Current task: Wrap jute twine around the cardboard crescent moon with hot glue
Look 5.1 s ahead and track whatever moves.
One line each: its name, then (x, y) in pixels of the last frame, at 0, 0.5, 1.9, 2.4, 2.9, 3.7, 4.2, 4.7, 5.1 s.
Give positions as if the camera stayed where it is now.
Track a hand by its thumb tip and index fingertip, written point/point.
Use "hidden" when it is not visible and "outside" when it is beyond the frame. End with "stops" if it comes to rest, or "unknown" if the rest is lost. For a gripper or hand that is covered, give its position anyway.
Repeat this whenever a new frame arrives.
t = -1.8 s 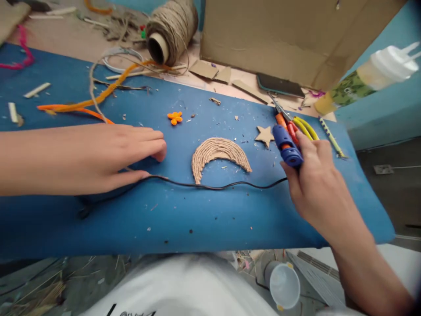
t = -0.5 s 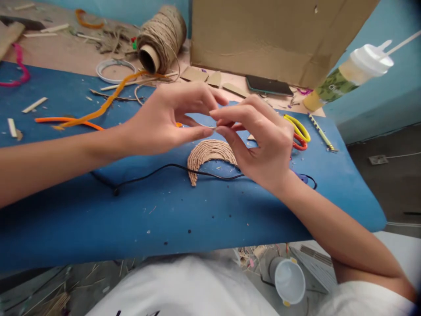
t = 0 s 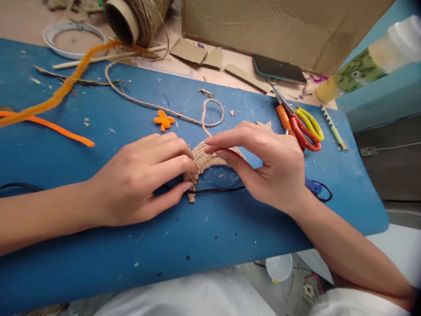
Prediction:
loose strand of jute twine: (204, 118) (210, 121) (222, 118) stops
left hand: (187, 177)/(194, 179) (187, 181)/(208, 179) (187, 180)/(203, 177) (189, 184)/(206, 178) (187, 185)/(205, 177) (189, 188)/(208, 170) (194, 191)/(206, 167) (194, 189)/(210, 163) (194, 189)/(213, 163)
right hand: (224, 145)/(206, 151) (221, 154)/(197, 167) (218, 154)/(213, 164) (214, 151)/(207, 161) (215, 149)/(208, 159) (213, 150)/(210, 158) (233, 145)/(223, 151) (227, 151)/(227, 158) (224, 151)/(227, 159)

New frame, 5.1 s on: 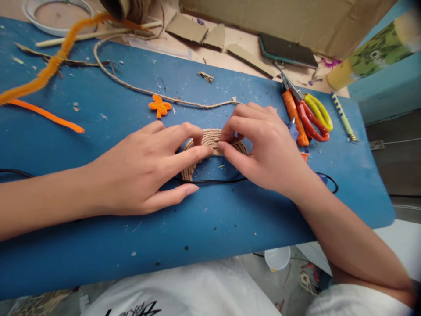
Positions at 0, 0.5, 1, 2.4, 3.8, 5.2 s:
left hand: (192, 180)/(212, 152) (192, 180)/(211, 152) (194, 178)/(215, 149) (193, 180)/(211, 153) (194, 178)/(210, 151) (191, 177)/(203, 162)
right hand: (224, 140)/(228, 149) (225, 142)/(228, 146) (226, 142)/(218, 154) (226, 140)/(218, 151) (230, 142)/(228, 157) (223, 146)/(215, 157)

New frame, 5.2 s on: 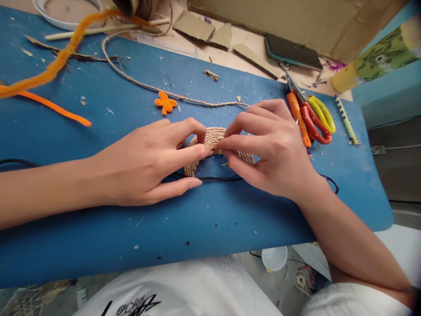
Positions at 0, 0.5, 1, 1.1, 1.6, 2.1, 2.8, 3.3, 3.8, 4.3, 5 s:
blue hot glue gun: hidden (290, 150) (290, 150) (290, 150) (297, 152) (368, 135) (367, 103) (407, 129) outside (358, 116) (357, 126)
twine-covered cardboard crescent moon: (214, 139) (213, 139) (219, 144) (220, 143) (227, 149) (197, 160) (178, 162) stops
left hand: (194, 174)/(207, 160) (193, 175)/(206, 160) (190, 159)/(202, 134) (188, 157)/(190, 141) (212, 209)/(194, 217) (209, 153)/(188, 135) (215, 137)/(205, 132) (289, 122)/(289, 105) (264, 113)/(252, 114) (232, 132)/(219, 121) (213, 133)/(202, 134)
right hand: (227, 144)/(218, 155) (223, 146)/(213, 154) (287, 161)/(323, 149) (282, 170)/(310, 158) (299, 175)/(304, 157) (321, 150)/(332, 137) (305, 118)/(301, 135) (324, 146)/(308, 159) (330, 140)/(324, 154) (291, 134)/(297, 147) (286, 144)/(286, 151)

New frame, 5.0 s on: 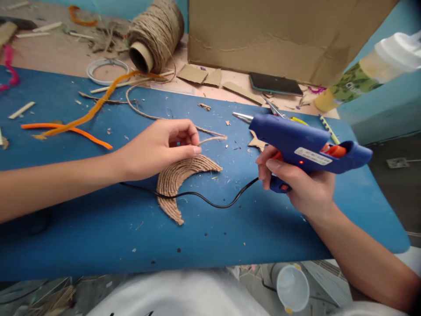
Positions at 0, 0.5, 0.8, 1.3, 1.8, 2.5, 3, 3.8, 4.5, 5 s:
blue hot glue gun: (304, 146) (241, 178) (239, 180) (240, 181) (242, 182) stops
loose strand of jute twine: (214, 134) (197, 136) stops
left hand: (202, 152)/(193, 153) (173, 147)/(167, 160) (170, 148)/(169, 162) (168, 149)/(167, 161) stops
right hand: (258, 160)/(260, 166) (239, 193)/(246, 196) (236, 194)/(242, 195) (235, 196)/(242, 195) (235, 196)/(241, 196) (234, 196)/(241, 198) (234, 197)/(241, 197) (233, 196)/(241, 197) (232, 195)/(241, 198) (236, 194)/(244, 195)

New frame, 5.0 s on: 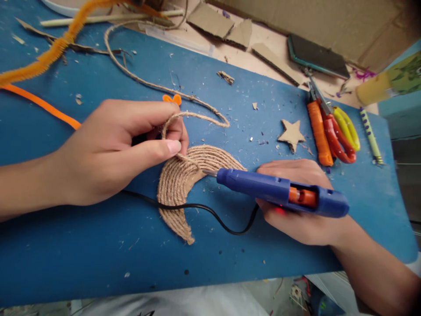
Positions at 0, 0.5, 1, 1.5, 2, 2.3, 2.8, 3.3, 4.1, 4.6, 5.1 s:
blue hot glue gun: (280, 191) (283, 189) (280, 190) (278, 190) (283, 191) (309, 194) (328, 172) (287, 167) (304, 184) (294, 181) (288, 179)
loose strand of jute twine: (216, 122) (216, 122) (216, 123) (216, 123) (236, 111) stops
left hand: (175, 138)/(169, 155) (175, 138)/(167, 154) (176, 138)/(168, 155) (177, 138)/(170, 154) (185, 105)/(178, 131) (117, 36)/(105, 35) (203, 46)/(184, 48) unknown
right hand: (260, 204)/(274, 209) (262, 201)/(279, 207) (259, 203)/(276, 208) (261, 203)/(274, 209) (265, 203)/(269, 210) (270, 202)/(275, 215) (284, 190)/(287, 193) (272, 188)/(285, 196) (284, 217)/(288, 213) (277, 212)/(280, 208) (274, 209)/(287, 203)

